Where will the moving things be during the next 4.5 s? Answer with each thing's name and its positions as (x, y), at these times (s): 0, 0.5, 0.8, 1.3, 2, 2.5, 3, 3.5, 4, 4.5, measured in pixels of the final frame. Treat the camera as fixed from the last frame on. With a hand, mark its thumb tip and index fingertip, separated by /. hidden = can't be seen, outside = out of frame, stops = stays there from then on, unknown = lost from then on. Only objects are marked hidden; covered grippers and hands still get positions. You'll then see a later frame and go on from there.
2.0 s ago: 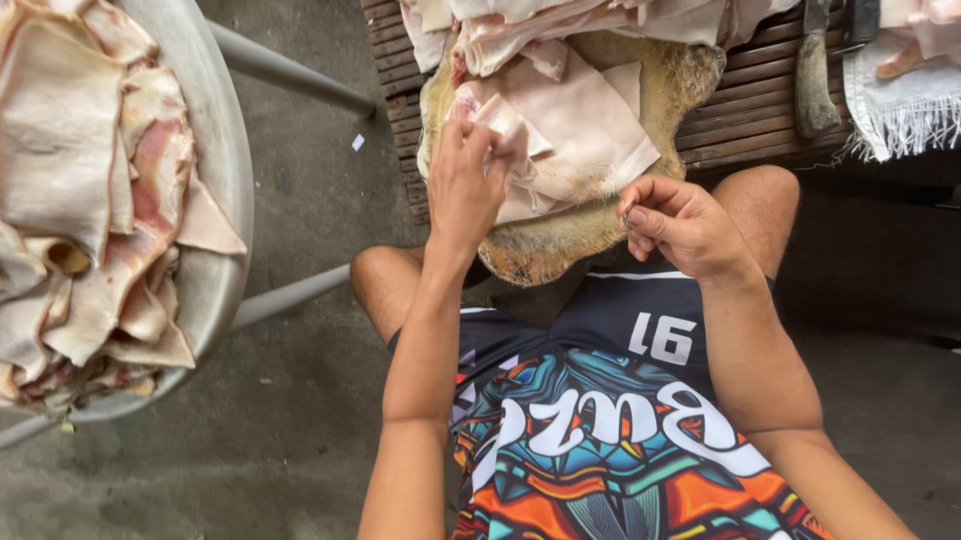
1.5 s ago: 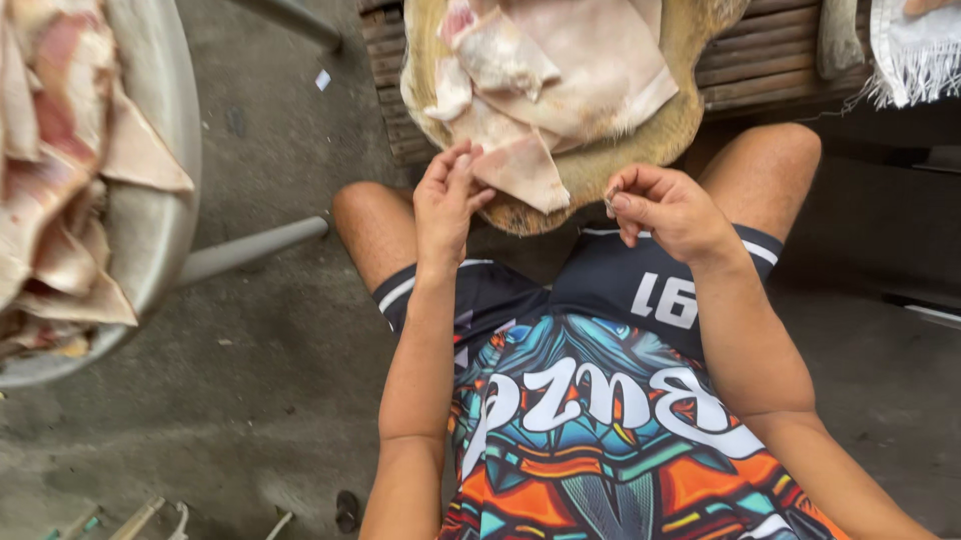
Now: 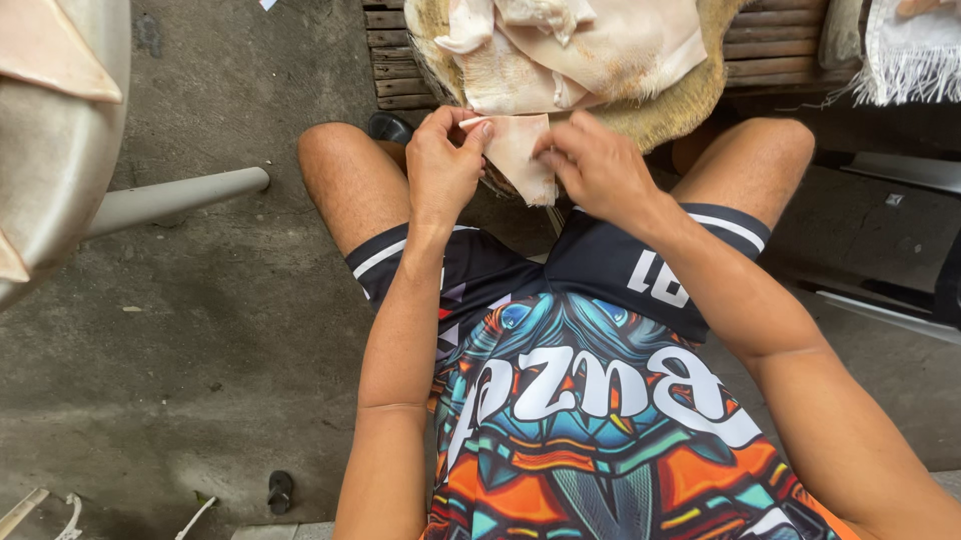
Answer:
triangular piece of pork skin: (520, 152) (525, 153) (529, 157) (532, 158) (533, 161) (539, 103) (541, 104) (525, 169) (552, 137) (567, 139)
small razor blade: hidden hidden hidden (535, 222) (533, 230) (542, 217) (551, 204) (562, 190) hidden hidden
left hand: (487, 123)/(478, 122) (488, 123)/(479, 120) (488, 121)/(480, 118) (488, 122)/(479, 119) (494, 119)/(484, 114) (513, 80)/(506, 62) (519, 69)/(513, 65) (507, 132)/(506, 139) (585, 96)/(590, 88) (466, 78)/(474, 57)
right hand: (542, 175)/(543, 169) (548, 185)/(546, 179) (554, 188)/(550, 182) (547, 201)/(543, 192) (544, 219)/(540, 210) (537, 138)/(533, 132) (546, 167)/(539, 162) (567, 186)/(559, 180) (536, 180)/(532, 168) (522, 165)/(525, 157)

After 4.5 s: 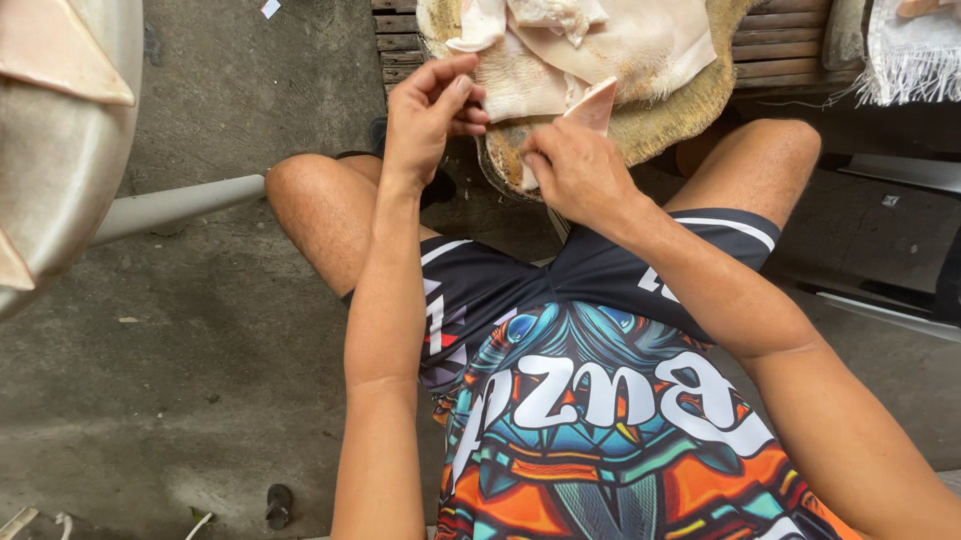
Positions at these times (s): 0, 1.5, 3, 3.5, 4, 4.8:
triangular piece of pork skin: (586, 120) (586, 120) hidden (562, 145) (566, 143) (569, 153)
left hand: (471, 79)/(479, 58) (495, 239)/(484, 193) unknown
right hand: (529, 166)/(532, 158) (587, 249)/(589, 237) (542, 194)/(541, 181) (544, 204)/(541, 189) (551, 210)/(549, 199) (546, 225)/(544, 213)

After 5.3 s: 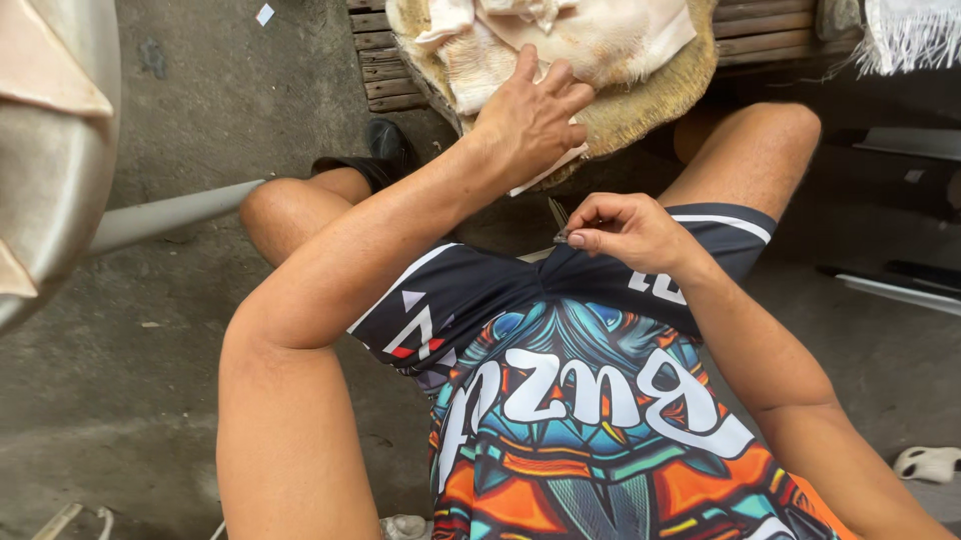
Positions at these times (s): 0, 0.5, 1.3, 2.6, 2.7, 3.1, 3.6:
triangular piece of pork skin: (556, 162) (521, 170) (501, 207) stops
small razor blade: (562, 237) (558, 234) (570, 168) hidden hidden hidden hidden
left hand: (553, 155)/(576, 139) (522, 178)/(555, 144) (520, 173)/(522, 165) (516, 175)/(531, 173) stops
right hand: (573, 237)/(570, 233) (574, 236)/(567, 233) (577, 162)/(568, 158) (547, 176)/(543, 169) stops

